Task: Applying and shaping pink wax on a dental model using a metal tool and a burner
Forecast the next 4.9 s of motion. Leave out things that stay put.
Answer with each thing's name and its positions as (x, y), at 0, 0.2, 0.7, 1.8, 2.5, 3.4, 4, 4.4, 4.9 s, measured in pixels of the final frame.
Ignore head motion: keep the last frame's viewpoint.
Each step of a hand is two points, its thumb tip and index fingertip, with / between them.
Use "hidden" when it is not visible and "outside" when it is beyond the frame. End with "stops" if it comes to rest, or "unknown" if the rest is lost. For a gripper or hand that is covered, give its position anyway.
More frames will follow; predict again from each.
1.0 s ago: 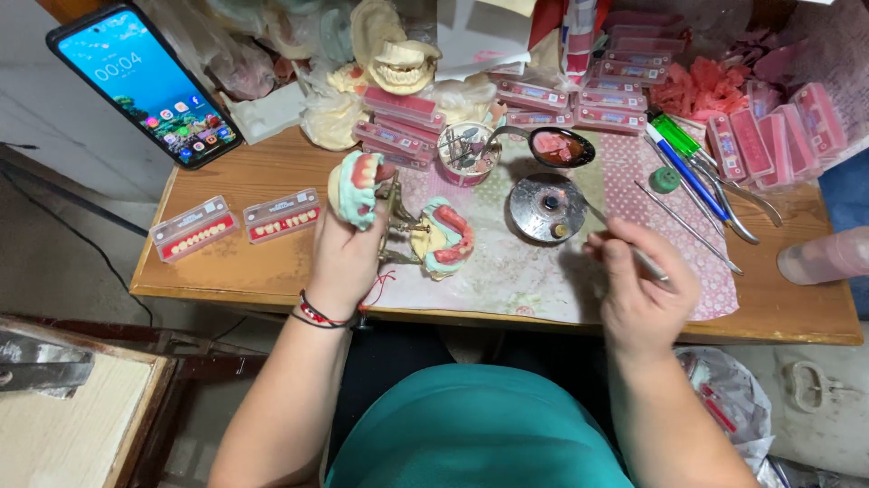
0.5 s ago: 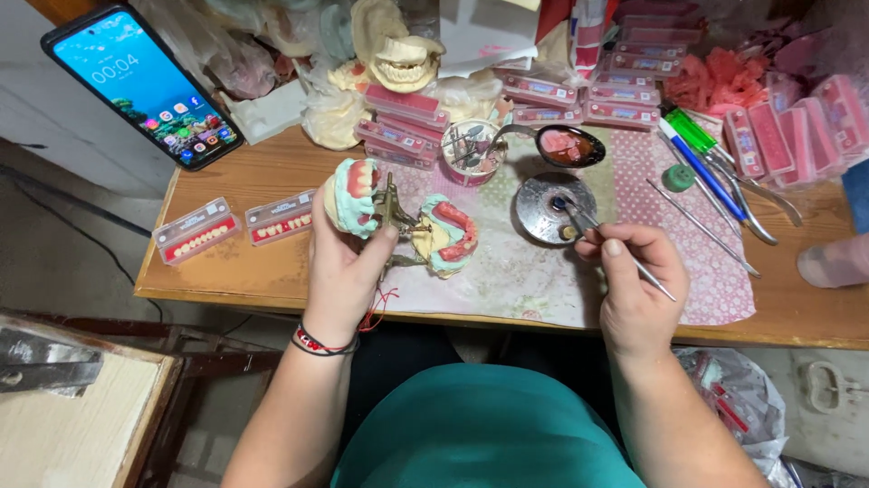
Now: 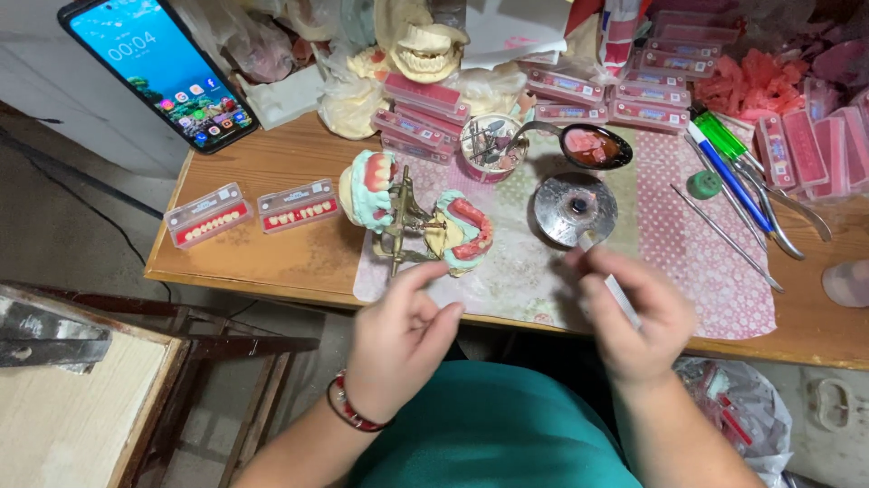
metal wax carving tool: (612, 286) (534, 316) (519, 316) (532, 309) (519, 315) (542, 260) (531, 316) (528, 316) (519, 314)
left hand: (456, 307)/(444, 269) (466, 279)/(458, 238) (464, 274)/(463, 248) stops
right hand: (588, 281)/(594, 260) (505, 314)/(524, 313) (499, 304)/(518, 320) (501, 294)/(526, 310) (494, 295)/(514, 319) (510, 251)/(525, 262) (504, 294)/(522, 313) (504, 291)/(521, 312) (496, 291)/(512, 310)

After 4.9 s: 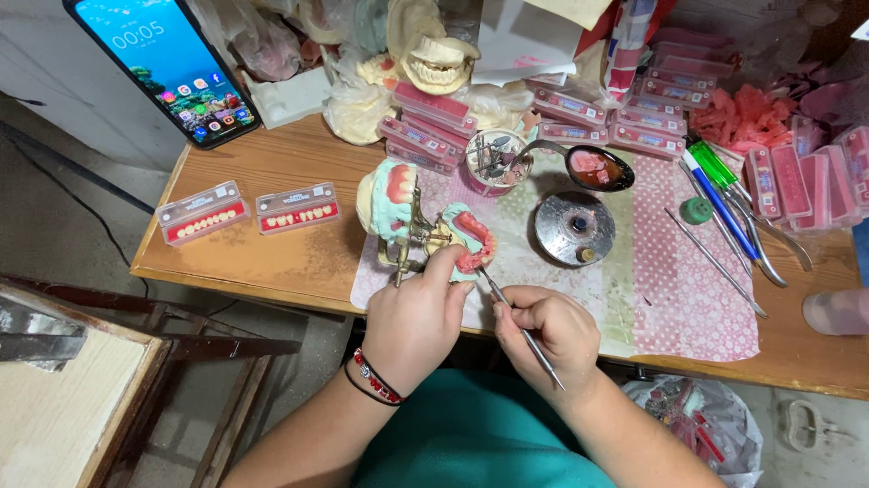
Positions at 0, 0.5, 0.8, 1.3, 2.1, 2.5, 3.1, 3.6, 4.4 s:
metal wax carving tool: (520, 325) (505, 325) (502, 325) (530, 286) (504, 234) (510, 227) (673, 151) (761, 149) (651, 262)
right hand: (498, 301)/(513, 322) (483, 299)/(498, 322) (481, 302)/(496, 323) (485, 262)/(495, 254) (472, 241)/(487, 242) (472, 228)/(492, 251) (626, 154)/(668, 168) (714, 164)/(723, 136) (650, 266)/(653, 263)

